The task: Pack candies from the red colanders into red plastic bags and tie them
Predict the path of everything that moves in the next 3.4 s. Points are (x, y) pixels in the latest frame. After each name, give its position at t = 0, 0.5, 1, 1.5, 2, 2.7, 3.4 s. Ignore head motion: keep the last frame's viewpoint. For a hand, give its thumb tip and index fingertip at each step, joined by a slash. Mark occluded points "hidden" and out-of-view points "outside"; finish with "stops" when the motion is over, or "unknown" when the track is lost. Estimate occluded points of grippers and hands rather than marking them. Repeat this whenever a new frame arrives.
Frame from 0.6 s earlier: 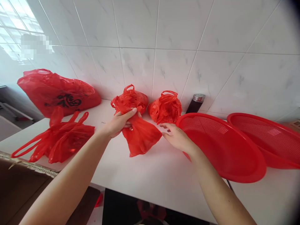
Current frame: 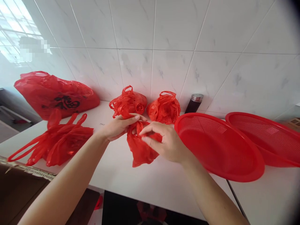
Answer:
small red plastic bag: (142, 145) (147, 148) (141, 149) (140, 148) (141, 144) stops
left hand: (141, 117)/(147, 122) (140, 129)/(148, 125) (128, 143)/(133, 139) (129, 139)/(131, 140) (132, 136)/(134, 138) (126, 145)/(128, 143) (133, 138)/(131, 133)
right hand: (146, 133)/(142, 132) (150, 125)/(144, 123) (158, 131)/(155, 131) (148, 133)/(147, 133) (152, 132)/(152, 133) (157, 131)/(156, 129) (158, 131)/(156, 128)

